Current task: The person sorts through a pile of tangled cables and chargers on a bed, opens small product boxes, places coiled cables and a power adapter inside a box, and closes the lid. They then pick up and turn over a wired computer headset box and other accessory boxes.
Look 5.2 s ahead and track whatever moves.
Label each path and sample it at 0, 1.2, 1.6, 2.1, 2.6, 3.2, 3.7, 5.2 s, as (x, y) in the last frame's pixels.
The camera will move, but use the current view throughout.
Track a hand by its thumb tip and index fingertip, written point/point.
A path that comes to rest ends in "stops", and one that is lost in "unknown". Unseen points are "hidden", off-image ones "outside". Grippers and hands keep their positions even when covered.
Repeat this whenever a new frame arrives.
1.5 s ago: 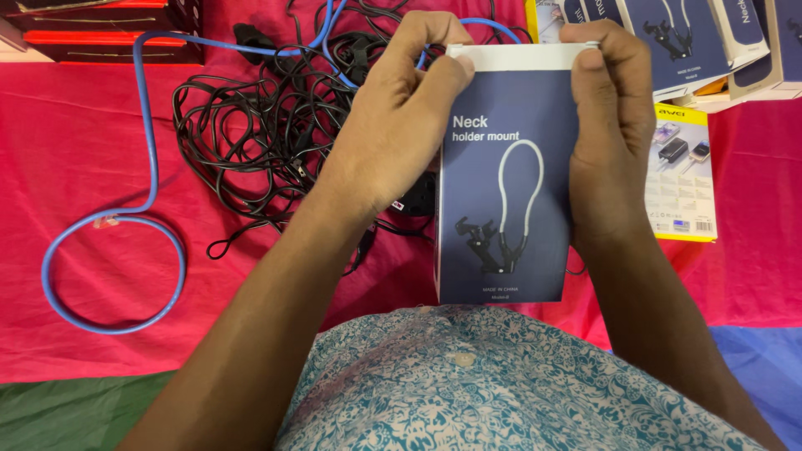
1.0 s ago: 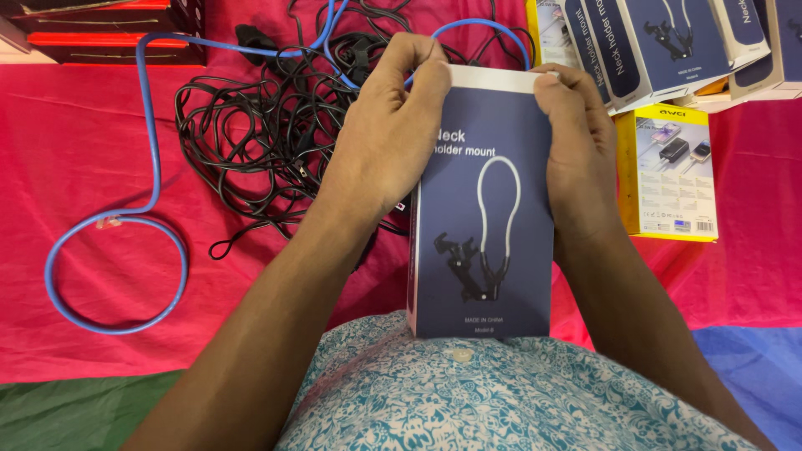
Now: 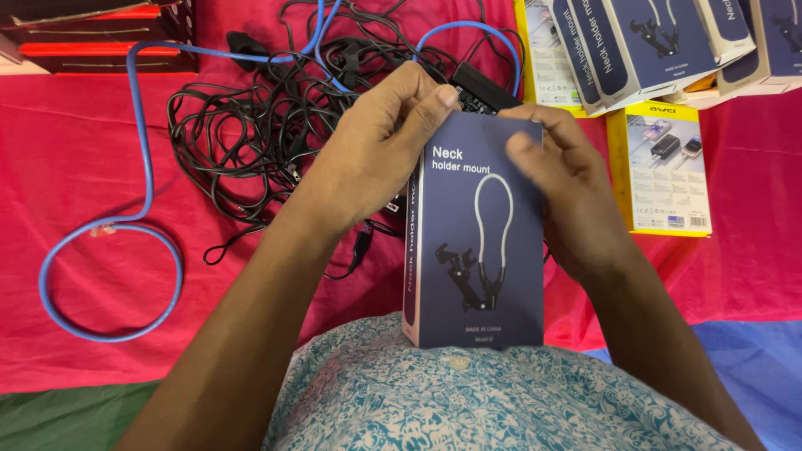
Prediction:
blue neck holder mount box: (477, 229) (635, 82) (674, 47) (662, 57) (664, 52) (673, 45) (667, 48) (629, 15)
left hand: (451, 93)/(440, 122) (589, 155)/(569, 61) (635, 131)/(614, 35) (634, 127)/(598, 42) (631, 100)/(592, 36) (637, 105)/outside (634, 104)/outside (246, 24)/(225, 2)
right hand: (524, 140)/(510, 117) (690, 134)/(682, 104) (759, 61)/(755, 45) (730, 62)/(707, 61) (747, 58)/(711, 65) (689, 91)/(727, 66) (744, 80)/(755, 70) (495, 65)/(501, 54)

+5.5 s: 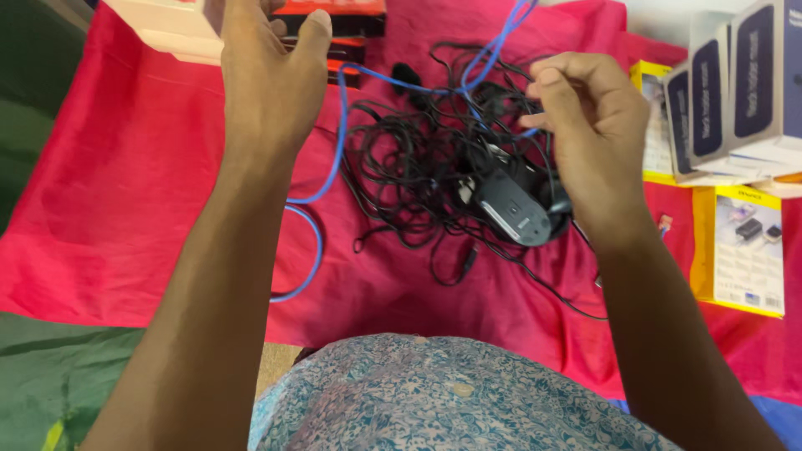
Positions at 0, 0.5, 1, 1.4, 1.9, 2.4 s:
red wired computer headset box: (336, 13) outside (336, 17) (380, 25) (457, 106) (480, 153)
left hand: (320, 15)/outside (295, 9)/outside (285, 0)/outside outside outside/(341, 25) outside/(335, 41)
right hand: (543, 77)/(537, 73) (432, 23)/(433, 18) (395, 14)/(393, 18) (447, 65)/(435, 36) (513, 171)/(522, 118) (526, 198)/(546, 126)

